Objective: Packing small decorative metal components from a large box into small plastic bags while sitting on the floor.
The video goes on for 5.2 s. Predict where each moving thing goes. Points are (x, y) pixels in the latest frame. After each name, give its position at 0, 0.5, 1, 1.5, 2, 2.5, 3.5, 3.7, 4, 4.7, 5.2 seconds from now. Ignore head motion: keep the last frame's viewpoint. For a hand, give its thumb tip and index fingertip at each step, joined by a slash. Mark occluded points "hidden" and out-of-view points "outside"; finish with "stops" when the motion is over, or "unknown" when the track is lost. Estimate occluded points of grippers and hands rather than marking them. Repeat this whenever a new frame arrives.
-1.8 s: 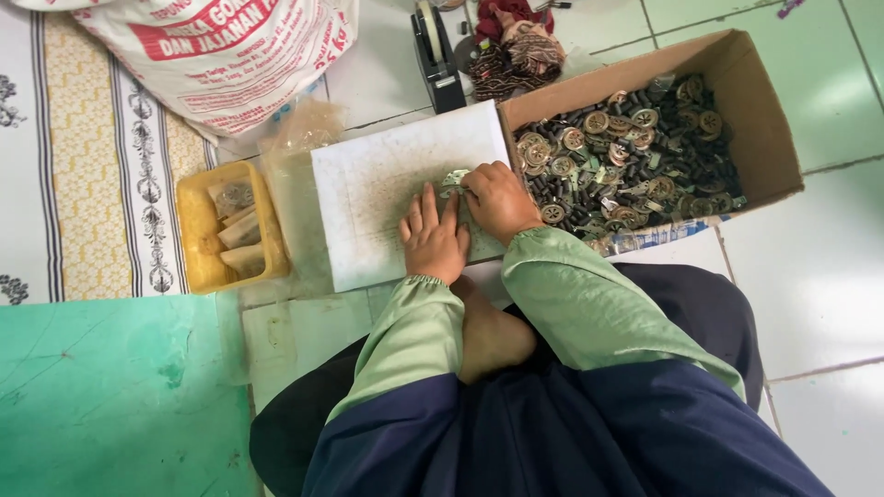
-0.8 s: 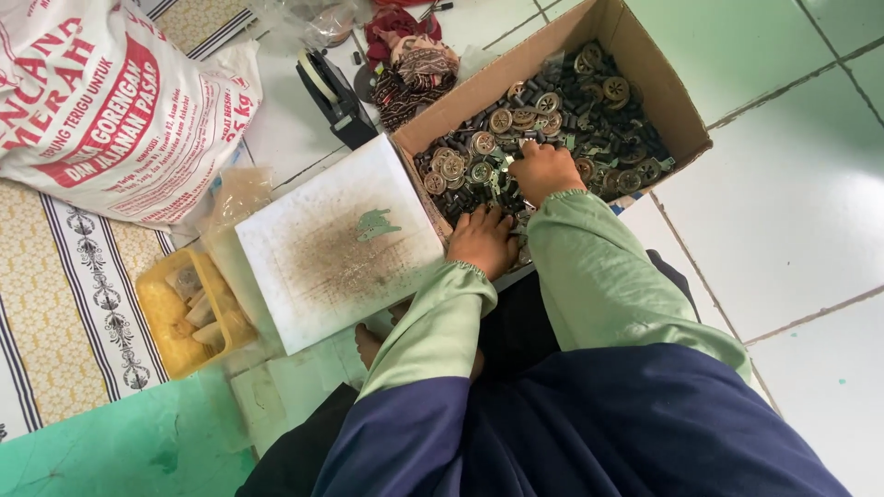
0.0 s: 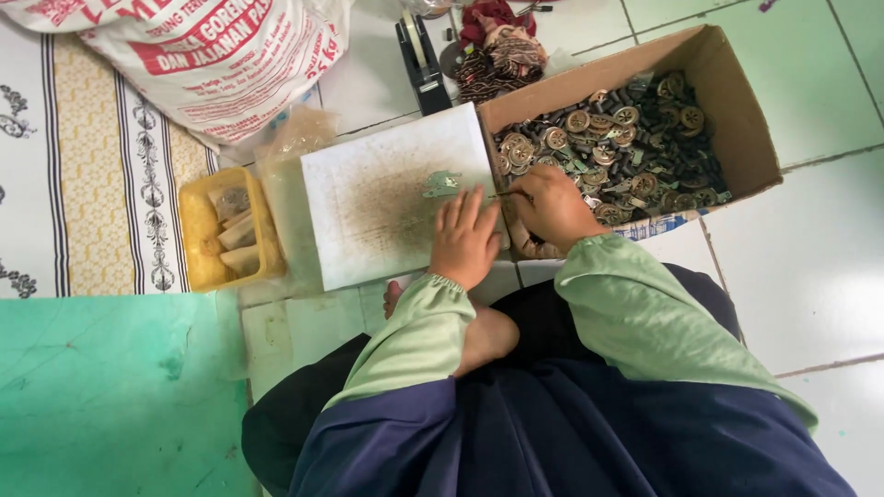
flat greenish metal piece 2: (506, 193) (451, 198) (445, 195) (445, 195) (445, 195) (445, 195) hidden hidden hidden hidden hidden
left hand: (497, 233)/(497, 201) (445, 238)/(439, 207) (515, 225)/(520, 201) (537, 221)/(537, 209) (536, 215)/(537, 205) (539, 215)/(538, 201) (438, 239)/(437, 214) (440, 243)/(438, 216) (508, 244)/(509, 228) (572, 232)/(560, 212) (571, 230)/(561, 209)
right hand: (513, 197)/(510, 188) (463, 201)/(465, 192) (556, 179)/(548, 173) (556, 173)/(559, 173) (559, 175)/(562, 173) (565, 180)/(569, 170) (456, 205)/(451, 200) (457, 207)/(450, 200) (540, 212)/(533, 204) (598, 176)/(592, 172) (609, 173)/(598, 167)

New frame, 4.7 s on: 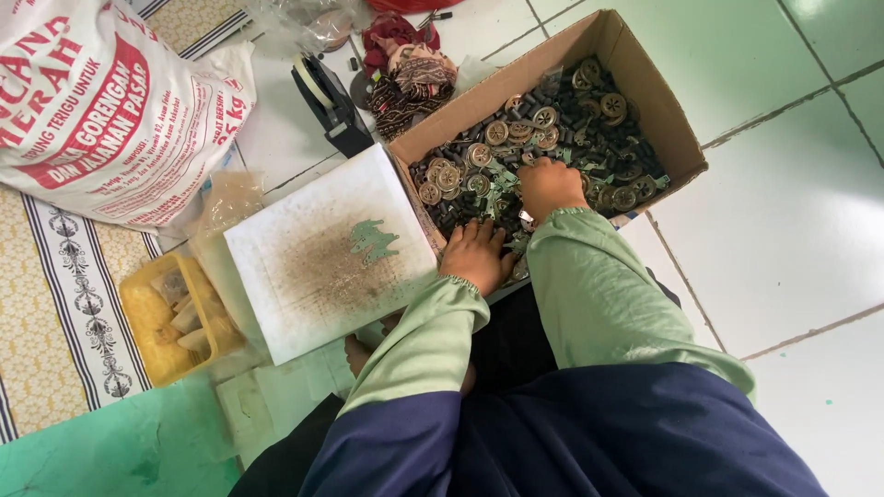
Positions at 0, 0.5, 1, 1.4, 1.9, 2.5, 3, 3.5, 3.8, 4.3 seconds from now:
flat greenish metal piece 4: hidden hidden hidden (516, 178) (521, 194) (382, 270) (371, 259) (384, 257) stops
left hand: (513, 253)/(501, 230) (513, 251)/(501, 227) (513, 250)/(503, 225) (514, 245)/(501, 219) (511, 277)/(513, 246) (393, 309)/(378, 278) (388, 296)/(373, 266) (404, 300)/(392, 270) (498, 272)/(499, 247) (536, 242)/(514, 220)
right hand: (532, 186)/(527, 180) (541, 181)/(531, 174) (538, 186)/(531, 180) (531, 200)/(529, 202) (533, 199)/(537, 193) (398, 273)/(388, 266) (382, 262)/(382, 256) (408, 271)/(404, 256) (549, 194)/(540, 180) (536, 191)/(532, 187)

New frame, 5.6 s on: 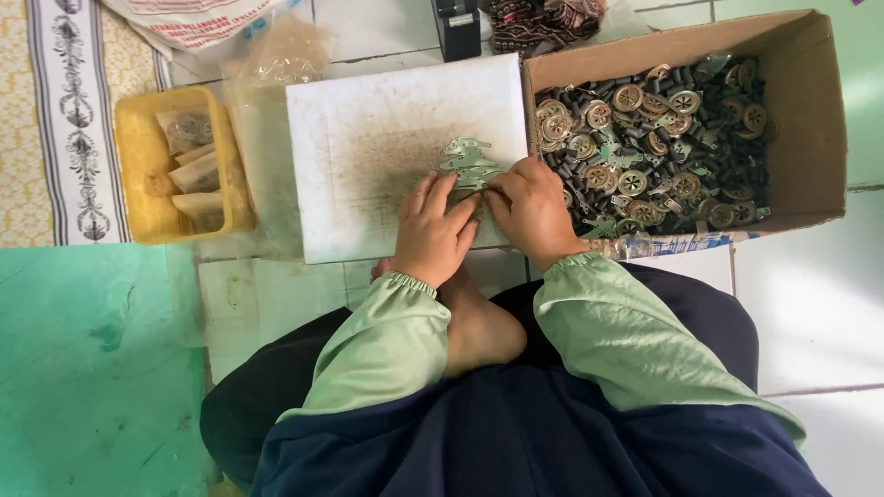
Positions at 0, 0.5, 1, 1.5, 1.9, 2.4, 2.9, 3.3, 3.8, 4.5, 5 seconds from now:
flat greenish metal piece 6: hidden hidden hidden hidden (595, 168) (477, 196) (489, 196) (526, 206) stops
left hand: (472, 220)/(476, 200) (543, 216)/(541, 196) (575, 227)/(562, 218) (580, 220)/(562, 224) (546, 230)/(554, 210) (474, 229)/(474, 202) (467, 231)/(470, 207) (537, 238)/(541, 213) (604, 231)/(605, 199) (613, 228)/(614, 184) (611, 216)/(609, 195)
right hand: (494, 189)/(494, 182) (553, 185)/(550, 168) (654, 173)/(647, 159) (598, 184)/(597, 189) (593, 172)/(592, 162) (484, 210)/(489, 208) (483, 213)/(495, 217) (569, 167)/(566, 155) (638, 162)/(647, 144) (672, 124)/(676, 114) (661, 147)/(658, 145)

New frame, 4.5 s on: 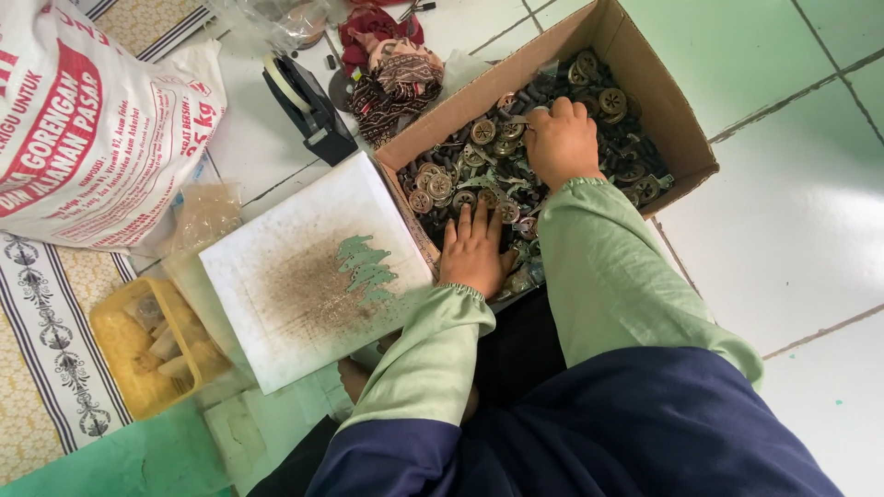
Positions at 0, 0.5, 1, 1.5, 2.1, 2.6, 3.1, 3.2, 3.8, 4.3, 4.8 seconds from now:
flat greenish metal piece 7: hidden hidden (406, 276) (371, 286) (374, 283) (376, 288) (376, 288) (376, 288) (376, 288) (376, 288) hidden
flat greenish metal piece 8: hidden hidden hidden hidden hidden hidden hidden hidden (444, 224) (374, 236) (356, 230)
left hand: (512, 253)/(499, 212) (508, 242)/(502, 222) (390, 337)/(384, 317) (375, 321)/(365, 304) (376, 320)/(365, 293) (482, 288)/(478, 264) (482, 234)/(477, 208) (484, 231)/(480, 208) (383, 337)/(375, 317) (350, 294)/(343, 276) (344, 278)/(331, 252)
right hand: (534, 135)/(535, 123) (537, 156)/(538, 153) (426, 276)/(420, 268) (389, 279)/(392, 281) (386, 283)/(392, 283) (506, 185)/(502, 173) (485, 180)/(483, 165) (484, 182)/(481, 166) (457, 226)/(448, 219) (394, 240)/(380, 230) (368, 227)/(353, 220)

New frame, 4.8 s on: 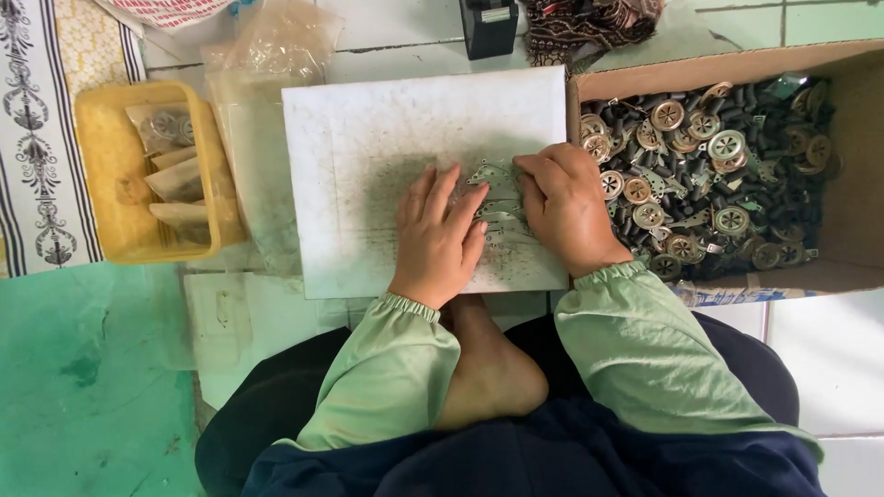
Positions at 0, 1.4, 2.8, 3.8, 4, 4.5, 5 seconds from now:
left hand: (480, 221)/(483, 186) (480, 247)/(474, 195) (481, 248)/(480, 216) (481, 248)/(480, 215) (479, 248)/(479, 210) (478, 247)/(479, 212) (477, 246)/(481, 217)
right hand: (525, 172)/(517, 158) (524, 248)/(521, 229) (530, 244)/(525, 218) (529, 241)/(522, 222) (527, 241)/(524, 222) (526, 252)/(523, 220) (527, 244)/(525, 216)

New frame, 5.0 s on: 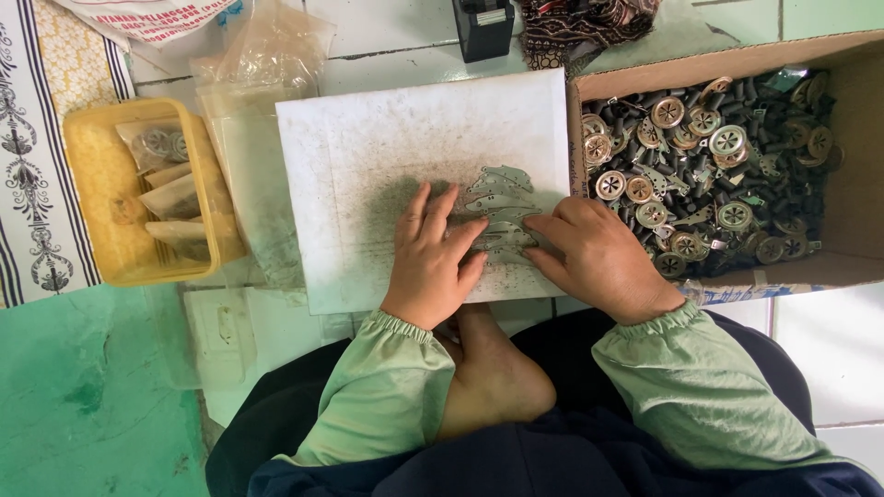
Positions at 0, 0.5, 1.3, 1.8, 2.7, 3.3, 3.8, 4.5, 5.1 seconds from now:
small clear plastic bag: hidden hidden hidden hidden (237, 183) (246, 177) (189, 235) (476, 385) (482, 378)
left hand: (480, 253)/(483, 224) (479, 251)/(483, 221) (497, 317)/(497, 298) (428, 369)/(427, 340) (286, 270)/(281, 247) (290, 261)/(283, 233) (247, 270)/(220, 262) (377, 371)/(373, 368) (386, 385)/(378, 377)
right hand: (530, 249)/(527, 222) (529, 247)/(527, 219) (513, 309)/(514, 288) (446, 386)/(437, 370) (269, 193)/(263, 182) (257, 114)/(260, 110) (239, 269)/(222, 262) (621, 374)/(634, 369) (616, 352)/(630, 358)

